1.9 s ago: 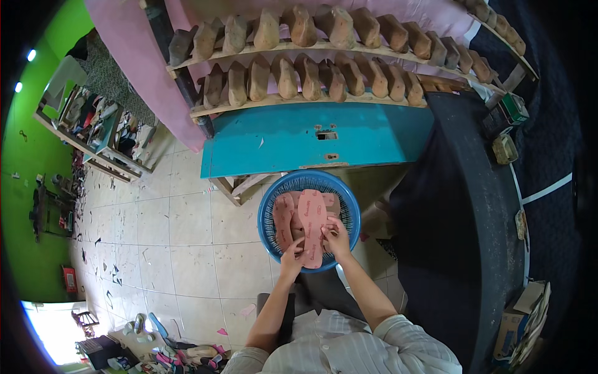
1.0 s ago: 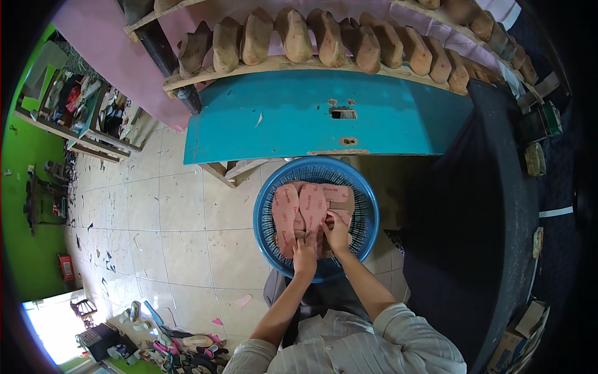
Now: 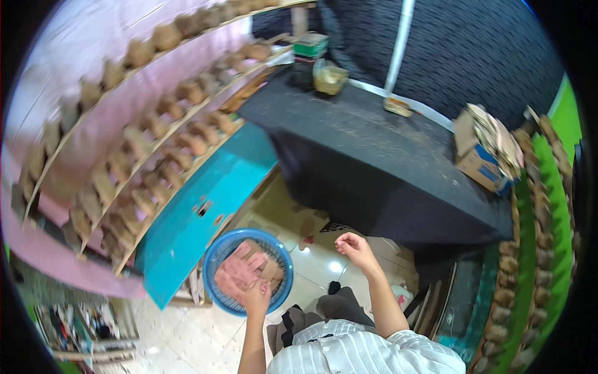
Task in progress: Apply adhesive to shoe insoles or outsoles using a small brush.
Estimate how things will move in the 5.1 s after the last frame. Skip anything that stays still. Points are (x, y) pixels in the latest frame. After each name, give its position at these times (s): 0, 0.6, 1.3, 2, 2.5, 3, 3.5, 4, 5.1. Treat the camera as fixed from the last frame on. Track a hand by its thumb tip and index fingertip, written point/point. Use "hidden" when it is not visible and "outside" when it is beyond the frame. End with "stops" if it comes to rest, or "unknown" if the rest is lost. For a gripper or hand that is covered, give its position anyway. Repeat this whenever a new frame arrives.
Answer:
tan insole: hidden (510, 141) (512, 135) (513, 131) (459, 133) (390, 125) (376, 114) hidden (387, 108)
red-handled glue brush: hidden (412, 111) (412, 111) (412, 111) (412, 111) (412, 111) (412, 111) (407, 108) (407, 84)
left hand: (269, 284)/(268, 283) (417, 229)/(416, 226) (461, 176)/(463, 172) (454, 167)/(456, 163) (427, 152)/(430, 153) (366, 127)/(386, 127) (354, 117)/(376, 126) unknown
right hand: (339, 242)/(338, 243) (463, 221)/(462, 219) (497, 154)/(509, 147) (499, 156)/(510, 150) (452, 172)/(459, 157) (405, 162)/(411, 140) (414, 130)/(423, 127) (406, 116)/(408, 112) (407, 100)/(410, 98)

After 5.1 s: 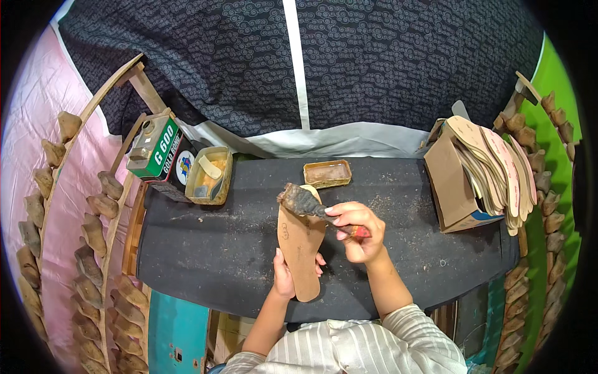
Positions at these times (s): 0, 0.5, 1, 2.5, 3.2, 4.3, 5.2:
tan insole: (300, 243) (300, 243) (298, 245) (284, 241) (277, 240) (270, 225) (289, 230)
red-handled glue brush: (322, 212) (327, 212) (331, 209) (352, 205) (328, 223) (328, 245) (321, 226)
left hand: (273, 247)/(315, 245) (271, 247)/(314, 243) (268, 251)/(312, 245) (255, 255)/(300, 244) (249, 255)/(294, 242) (240, 239)/(279, 218) (260, 242)/(303, 232)
right hand: (333, 229)/(339, 222) (341, 229)/(346, 222) (349, 224)/(353, 218) (366, 217)/(373, 210) (332, 247)/(347, 231) (330, 265)/(334, 256) (327, 253)/(328, 245)

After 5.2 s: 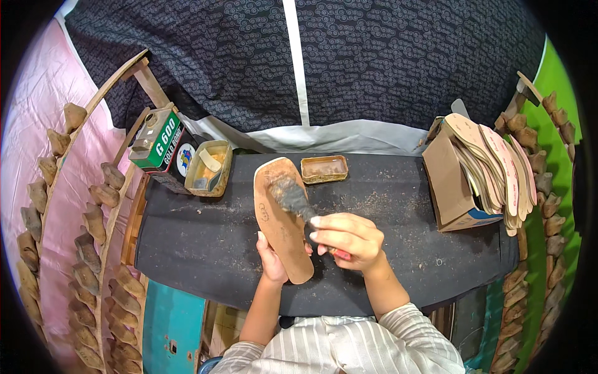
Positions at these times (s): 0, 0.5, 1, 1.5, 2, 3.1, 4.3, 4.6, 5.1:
tan insole: (282, 222) (280, 223) (280, 223) (282, 223) (287, 225) (283, 224) (278, 226) (282, 228) (298, 232)
red-handled glue brush: (307, 213) (311, 208) (313, 214) (310, 219) (302, 220) (303, 242) (294, 241) (311, 265) (346, 271)
left hand: (254, 232)/(297, 224) (252, 234)/(296, 226) (249, 235)/(295, 226) (252, 233)/(293, 223) (260, 232)/(293, 223) (257, 231)/(288, 220) (245, 235)/(278, 219) (256, 235)/(295, 230) (272, 238)/(312, 229)
right hand: (316, 243)/(317, 233) (315, 241)/(317, 231) (315, 246)/(316, 238) (323, 254)/(324, 244) (315, 254)/(311, 247) (318, 265)/(311, 257) (318, 271)/(306, 263) (332, 283)/(319, 279) (361, 287)/(353, 281)

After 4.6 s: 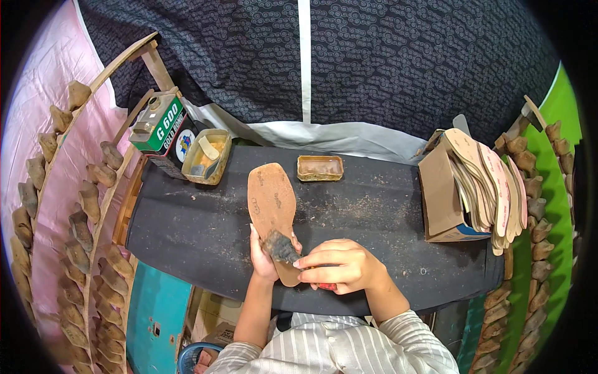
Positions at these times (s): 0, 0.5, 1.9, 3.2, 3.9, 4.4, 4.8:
tan insole: (274, 222) (289, 227) (276, 227) (266, 220) (257, 224) (244, 229) (239, 233)
red-handled glue brush: (298, 261) (331, 269) (339, 166) (305, 256) (310, 269) (315, 280) (316, 282)
left hand: (249, 226)/(286, 224) (263, 230)/(303, 226) (250, 234)/(288, 228) (242, 230)/(277, 216) (233, 232)/(267, 215) (223, 241)/(252, 220) (217, 246)/(244, 225)
right hand: (317, 280)/(305, 275) (345, 287)/(337, 280) (340, 167)/(338, 161) (320, 280)/(316, 271) (327, 287)/(323, 281) (330, 296)/(325, 294) (335, 295)/(327, 295)

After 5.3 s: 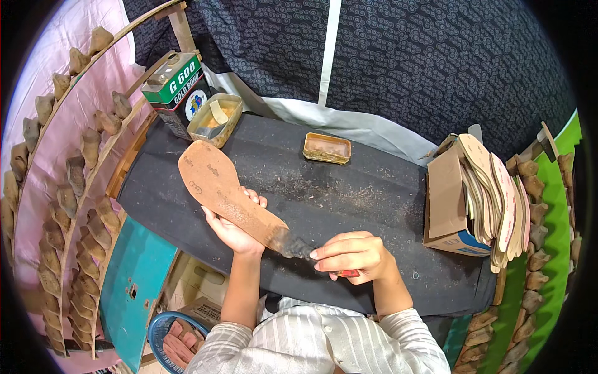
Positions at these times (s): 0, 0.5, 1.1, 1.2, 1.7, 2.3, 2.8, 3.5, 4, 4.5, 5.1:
tan insole: (227, 198) (225, 200) (226, 200) (226, 199) (224, 200) (240, 199) (277, 201) (256, 198) (253, 198) (255, 197) (248, 197)
red-handled glue brush: (311, 254) (320, 253) (321, 245) (313, 261) (313, 260) (326, 260) (315, 230) (317, 252) (354, 166) (348, 152) (351, 171)
left hand: (201, 207)/(236, 189) (200, 207)/(233, 191) (199, 208)/(233, 192) (199, 209)/(234, 191) (200, 212)/(228, 187) (212, 207)/(247, 190) (246, 203)/(274, 186) (227, 203)/(264, 189) (223, 203)/(260, 188) (224, 202)/(264, 188) (220, 203)/(258, 190)
right hand: (326, 274)/(320, 267) (333, 269)/(327, 263) (339, 267)/(327, 259) (336, 275)/(324, 268) (337, 274)/(324, 270) (344, 275)/(334, 268) (330, 257)/(327, 249) (332, 272)/(325, 266) (362, 182)/(358, 170) (352, 156)/(349, 147) (360, 188)/(357, 176)

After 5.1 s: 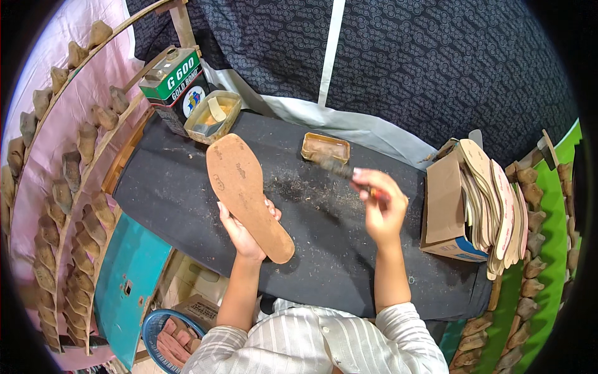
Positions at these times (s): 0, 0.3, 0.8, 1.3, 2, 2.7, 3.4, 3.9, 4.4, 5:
tan insole: (245, 197) (244, 199) (240, 201) (232, 200) (227, 200) (291, 203) (300, 208) (297, 208) (274, 204) (254, 206)
red-handled glue brush: (350, 174) (304, 245) (305, 247) (313, 249) (309, 258) (342, 205) (341, 201) (344, 201) (353, 163) (340, 154)
left hand: (216, 202)/(255, 190) (215, 201)/(255, 192) (213, 205)/(252, 193) (205, 205)/(242, 190) (199, 204)/(235, 187) (257, 209)/(301, 208) (267, 211)/(309, 212) (264, 211)/(307, 214) (241, 208)/(286, 210) (224, 214)/(265, 206)
right hand: (359, 191)/(357, 179) (320, 269)/(313, 256) (323, 271)/(313, 260) (338, 269)/(322, 262) (338, 272)/(319, 269) (343, 243)/(348, 234) (348, 229)/(349, 223) (350, 229)/(351, 220) (357, 176)/(355, 163) (337, 162)/(340, 154)

